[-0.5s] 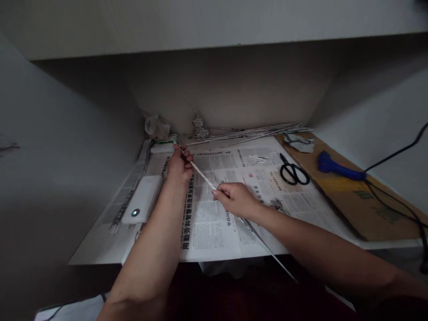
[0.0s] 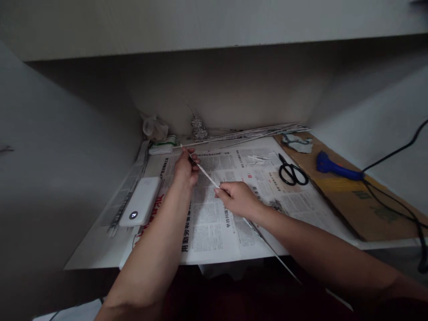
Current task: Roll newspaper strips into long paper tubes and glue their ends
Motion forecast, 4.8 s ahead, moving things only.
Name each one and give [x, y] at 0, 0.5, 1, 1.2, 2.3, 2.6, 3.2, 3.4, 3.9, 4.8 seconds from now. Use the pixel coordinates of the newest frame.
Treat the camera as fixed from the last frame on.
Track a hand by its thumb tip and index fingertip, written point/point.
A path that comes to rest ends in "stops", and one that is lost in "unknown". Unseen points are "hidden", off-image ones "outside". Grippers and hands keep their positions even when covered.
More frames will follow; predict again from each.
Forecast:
rolled newspaper tube: [235, 208] [241, 204] [244, 202] [244, 202] [247, 204] [247, 205] [249, 206] [252, 204] [252, 205] [249, 208]
left hand: [184, 147]/[192, 151] [202, 151]/[209, 155] [206, 152]/[214, 156] [207, 152]/[215, 156] [212, 151]/[219, 156] [214, 152]/[221, 156] [219, 155]/[225, 158] [218, 154]/[224, 156] [219, 154]/[225, 157] [212, 152]/[218, 154]
right hand: [217, 190]/[222, 200] [220, 183]/[223, 191] [223, 178]/[226, 186] [223, 178]/[226, 186] [225, 171]/[223, 181] [225, 170]/[222, 180] [224, 171]/[224, 180] [226, 169]/[226, 179] [226, 169]/[225, 179] [224, 171]/[222, 185]

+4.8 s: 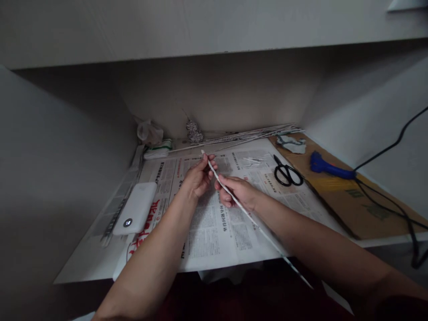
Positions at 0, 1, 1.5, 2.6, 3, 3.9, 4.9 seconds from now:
rolled newspaper tube: [245, 210] [237, 206] [234, 207] [230, 208] [230, 207] [235, 209] [231, 207]
left hand: [207, 156]/[213, 157] [184, 152]/[190, 152] [178, 151]/[185, 151] [174, 150]/[181, 150] [175, 149]/[181, 152] [185, 152]/[190, 153] [174, 151]/[183, 152]
right hand: [219, 175]/[217, 188] [218, 176]/[217, 193] [215, 179]/[220, 199] [210, 192]/[215, 200] [214, 182]/[216, 201] [215, 181]/[223, 198] [211, 194]/[221, 200]

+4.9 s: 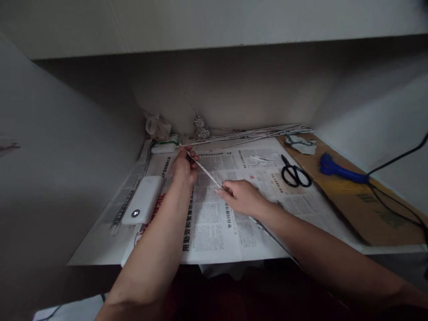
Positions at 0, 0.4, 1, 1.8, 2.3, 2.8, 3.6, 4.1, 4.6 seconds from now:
rolled newspaper tube: [237, 204] [238, 208] [231, 211] [238, 207] [239, 208] [240, 209] [245, 207] [247, 206] [248, 206]
left hand: [182, 146]/[190, 147] [181, 146]/[185, 146] [172, 146]/[178, 146] [190, 146]/[197, 148] [190, 146]/[197, 147] [199, 146]/[207, 149] [209, 150]/[216, 154] [214, 151]/[221, 154] [214, 150]/[220, 153]
right hand: [218, 190]/[227, 197] [218, 184]/[220, 202] [212, 207]/[231, 209] [218, 188]/[225, 199] [219, 182]/[219, 197] [220, 181]/[220, 193] [224, 174]/[225, 187] stops

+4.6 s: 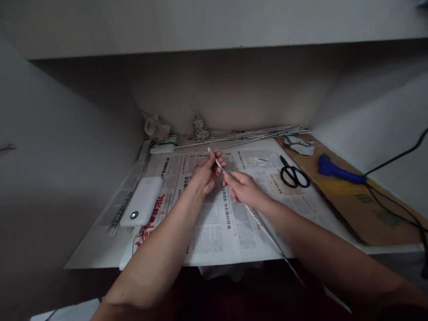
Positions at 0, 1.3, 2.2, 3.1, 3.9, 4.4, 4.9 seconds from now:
rolled newspaper tube: [248, 207] [254, 205] [254, 207] [254, 204] [256, 207] [262, 215] [263, 217]
left hand: [213, 151]/[220, 154] [219, 156]/[225, 154] [223, 161]/[227, 155] [221, 157]/[225, 154] [226, 163]/[228, 158] [236, 172]/[238, 167] [242, 176]/[241, 173]
right hand: [225, 174]/[226, 185] [229, 169]/[231, 181] [229, 169]/[230, 181] [229, 168]/[233, 180] [230, 165]/[232, 166] [234, 165]/[234, 164] [233, 166]/[237, 169]

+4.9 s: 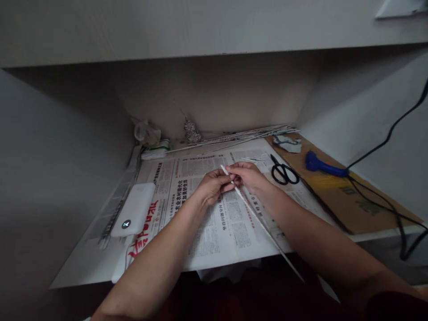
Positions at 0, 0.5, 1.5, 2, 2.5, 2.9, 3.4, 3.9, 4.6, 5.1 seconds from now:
blue hot glue gun: [322, 166] [322, 166] [332, 158] [250, 169] [242, 168] [242, 171] stops
left hand: [235, 177]/[233, 174] [231, 175]/[230, 169] [227, 172]/[227, 170] [224, 169]/[222, 166] [224, 168]/[222, 166] [224, 168]/[222, 166] [225, 168]/[219, 164] stops
right hand: [225, 167]/[229, 171] [227, 164]/[231, 167] [323, 164]/[325, 159] [261, 172]/[254, 163] [243, 177]/[247, 171] [243, 179]/[248, 175] [243, 179]/[248, 176] [244, 178]/[250, 176] [248, 177]/[251, 176] [250, 179]/[252, 176]

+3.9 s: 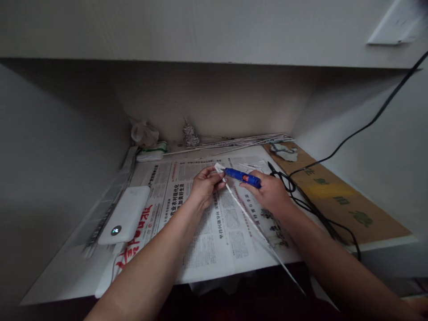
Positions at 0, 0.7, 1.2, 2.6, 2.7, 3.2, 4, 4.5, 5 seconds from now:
rolled newspaper tube: [253, 223] [252, 223] [251, 223] [263, 224] [263, 224] [260, 216] stops
blue hot glue gun: [243, 177] [244, 178] [243, 179] [329, 178] stops
left hand: [225, 174]/[218, 169] [225, 174]/[218, 168] [226, 174]/[219, 168] [226, 176]/[226, 174] [225, 175]/[224, 173] [221, 172]/[222, 170] stops
right hand: [243, 184]/[248, 183] [246, 184]/[249, 183] [249, 186]/[250, 183] [269, 181]/[270, 185] [238, 184]/[239, 191] [230, 178]/[228, 190] [230, 181]/[229, 192] [230, 179]/[230, 190] [231, 180]/[235, 192]

